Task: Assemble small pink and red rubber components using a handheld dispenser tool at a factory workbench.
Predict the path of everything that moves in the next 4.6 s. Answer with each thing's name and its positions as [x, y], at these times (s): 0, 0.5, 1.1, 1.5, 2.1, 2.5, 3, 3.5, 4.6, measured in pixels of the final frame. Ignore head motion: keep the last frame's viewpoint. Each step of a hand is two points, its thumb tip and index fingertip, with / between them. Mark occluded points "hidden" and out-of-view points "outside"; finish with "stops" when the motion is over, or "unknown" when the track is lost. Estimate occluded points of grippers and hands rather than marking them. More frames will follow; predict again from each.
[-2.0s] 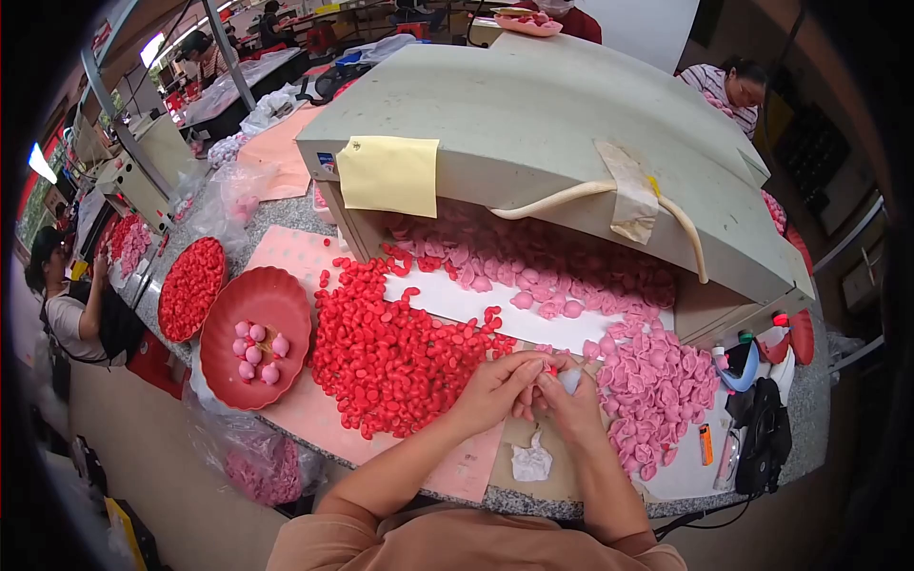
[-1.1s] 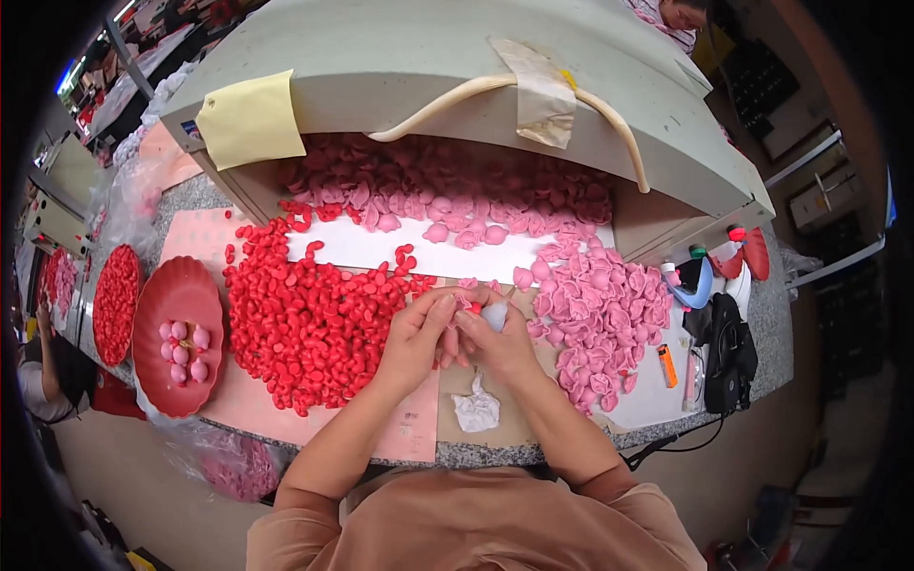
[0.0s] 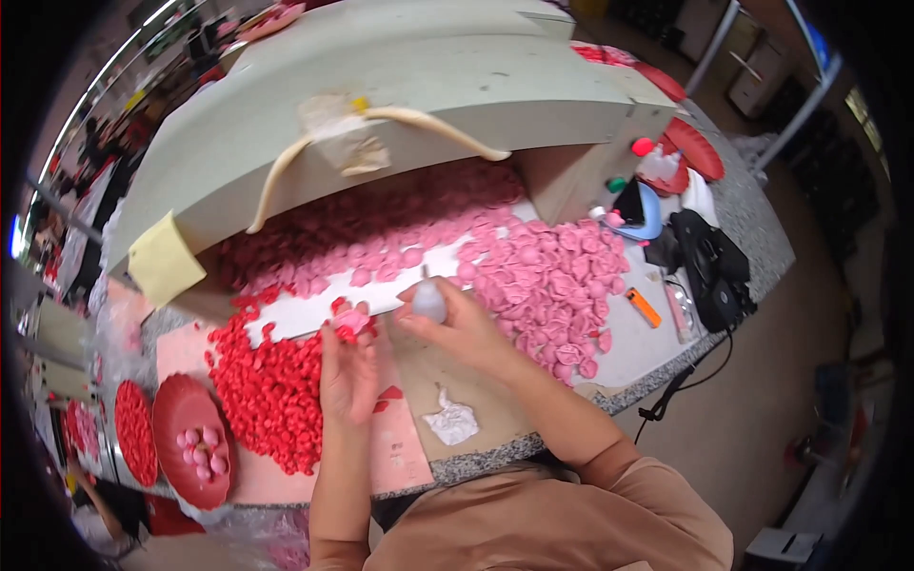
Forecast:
small translucent glue bottle: [428, 301] [421, 303] [428, 288] [433, 294] [452, 291] [447, 309] stops
pink rubber shell with red base: [351, 324] [362, 320] [359, 321] [361, 325] [381, 323] [386, 328] stops
left hand: [318, 331]/[342, 305] [342, 327]/[365, 309] [330, 322]/[355, 306] [331, 323]/[357, 310] [355, 322]/[384, 315] [361, 324]/[388, 316] [362, 323]/[391, 315] stops
right hand: [406, 323]/[409, 300] [415, 311]/[410, 304] [428, 283]/[412, 283] [434, 285]/[423, 295] [450, 282]/[452, 284] [437, 312]/[450, 302] [429, 316]/[443, 305] stops

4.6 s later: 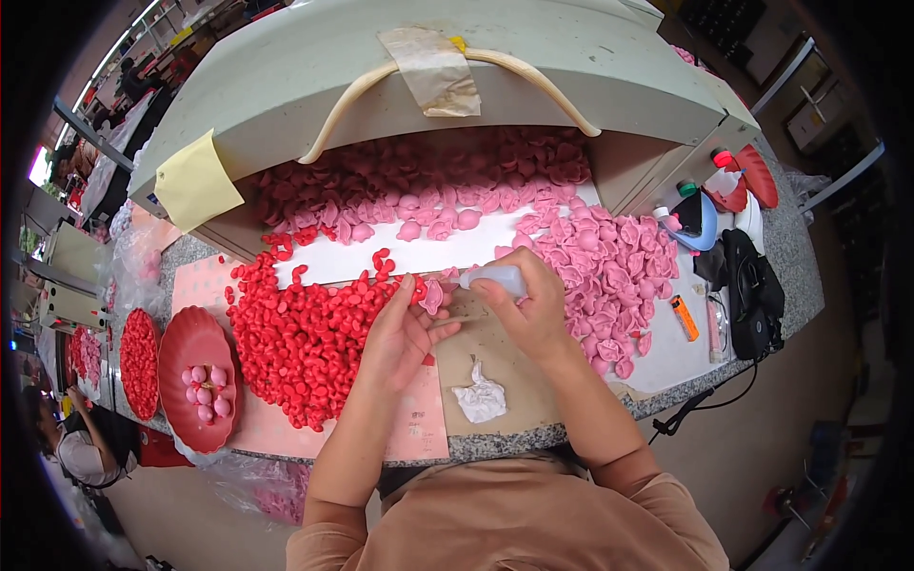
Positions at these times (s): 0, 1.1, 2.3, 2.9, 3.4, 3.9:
pink rubber shell with red base: [428, 294] [426, 291] [419, 278] [422, 276] [437, 281] [429, 275]
left hand: [405, 278]/[436, 282] [401, 276]/[432, 279] [402, 285]/[411, 254] [404, 286]/[414, 254] [419, 290]/[430, 261] [414, 287]/[421, 254]

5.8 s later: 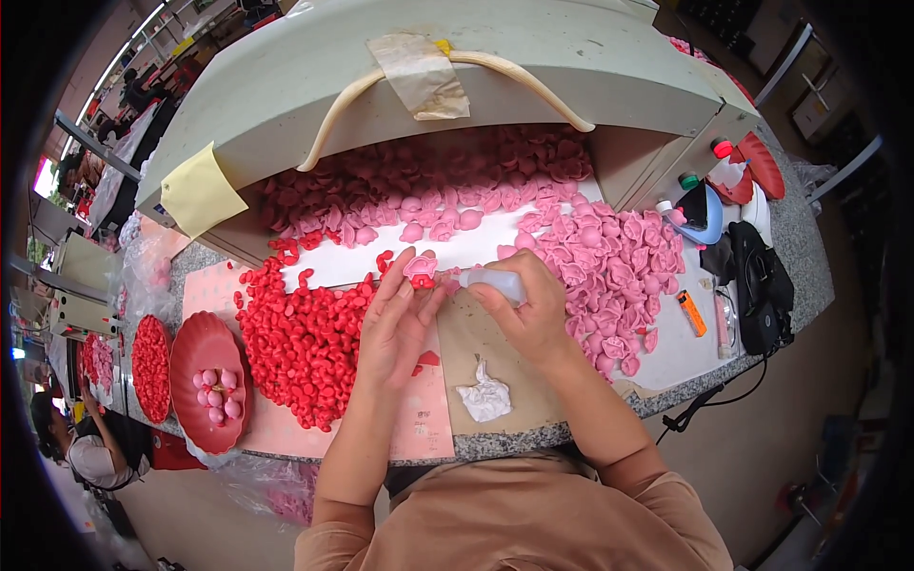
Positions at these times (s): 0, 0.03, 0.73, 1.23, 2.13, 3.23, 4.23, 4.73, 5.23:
small translucent glue bottle: [494, 283] [494, 283] [491, 287] [563, 235] [530, 306] [521, 329] [505, 307] [510, 308] [511, 313]
pink rubber shell with red base: [420, 271] [420, 270] [425, 272] [409, 268] [387, 258] [403, 258] [450, 299] [455, 306] [461, 312]
pink rubber half shell: hidden hidden hidden hidden [489, 343] [500, 324] [463, 294] [467, 298] [475, 306]
left hand: [410, 285]/[412, 251] [410, 285]/[412, 250] [408, 283]/[417, 253] [386, 277]/[403, 252] [356, 269]/[376, 245] [378, 270]/[395, 243] [432, 295]/[450, 269] [442, 304]/[455, 279] [452, 325]/[459, 293]
right hand: [472, 293]/[491, 276] [473, 291]/[491, 275] [469, 294]/[486, 280] [545, 246]/[560, 231] [501, 317]/[502, 308] [508, 341]/[494, 319] [466, 312]/[461, 279] [471, 321]/[462, 287] [472, 328]/[466, 290]

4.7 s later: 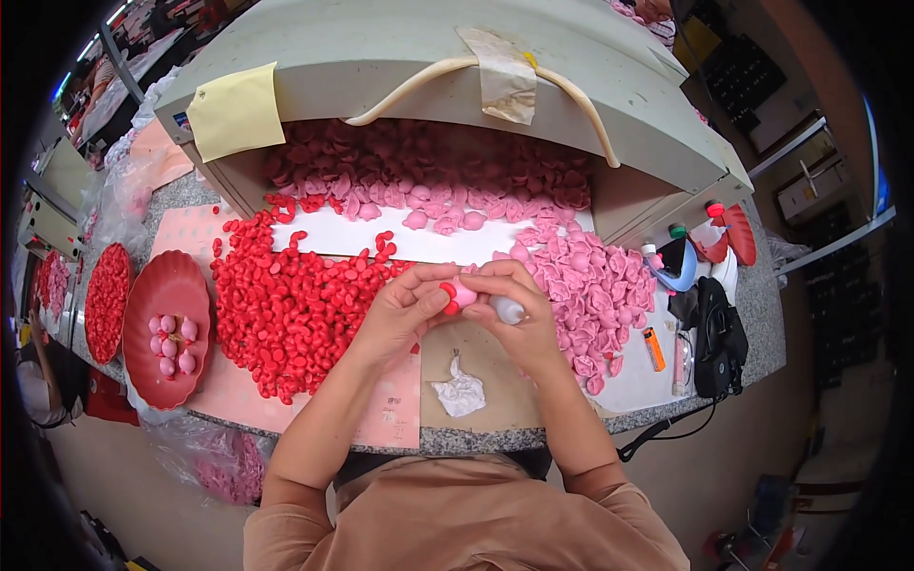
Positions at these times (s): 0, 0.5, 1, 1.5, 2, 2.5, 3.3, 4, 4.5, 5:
small translucent glue bottle: [507, 308] [508, 313] [499, 318] [488, 324] [505, 308] [504, 306] [510, 304] [489, 303] stops
pink rubber shell with red base: [453, 297] [460, 303] [455, 304] [443, 309] [471, 289] [470, 286] [476, 285] [444, 289] [433, 283] [450, 280]
pink rubber half shell: [464, 293] [473, 301] [461, 302] [448, 308] [478, 282] [477, 279] [480, 277] [450, 288] [435, 281] [443, 276]
left hand: [440, 293]/[456, 272] [449, 314]/[462, 285] [444, 313]/[445, 299] [431, 321]/[429, 299] [455, 296]/[465, 281] [457, 292]/[465, 280] [458, 291]/[469, 279] [431, 298]/[437, 272] [415, 283]/[433, 265] [428, 283]/[438, 262]
right hand: [465, 314]/[466, 280] [467, 321]/[468, 283] [453, 326]/[466, 284] [445, 331]/[457, 290] [461, 305]/[473, 273] [462, 300]/[475, 269] [467, 299]/[478, 269] [441, 307]/[453, 271] [443, 307]/[449, 271] [447, 299]/[457, 263]

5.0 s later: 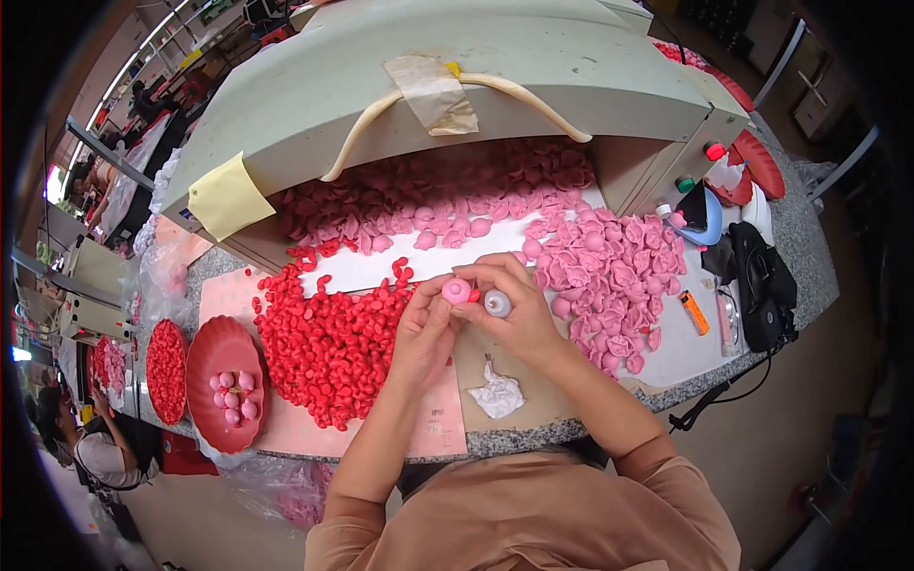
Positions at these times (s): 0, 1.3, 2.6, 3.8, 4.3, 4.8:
small translucent glue bottle: [497, 303] [491, 319] [519, 295] [525, 289] stops
pink rubber shell with red base: [461, 293] [453, 304] [483, 279] stops
pink rubber half shell: [456, 290] [446, 301] [477, 276] [476, 275] [477, 275] [484, 276]
left hand: [442, 300]/[448, 277] [437, 312]/[438, 288] [468, 293]/[472, 266] [467, 297]/[468, 272] [469, 296]/[468, 268] [469, 297]/[470, 275]
right hand: [461, 311]/[463, 276] [454, 326]/[452, 290] [486, 291]/[483, 262] [489, 285]/[485, 261] [491, 284]/[484, 256] [497, 283]/[488, 260]

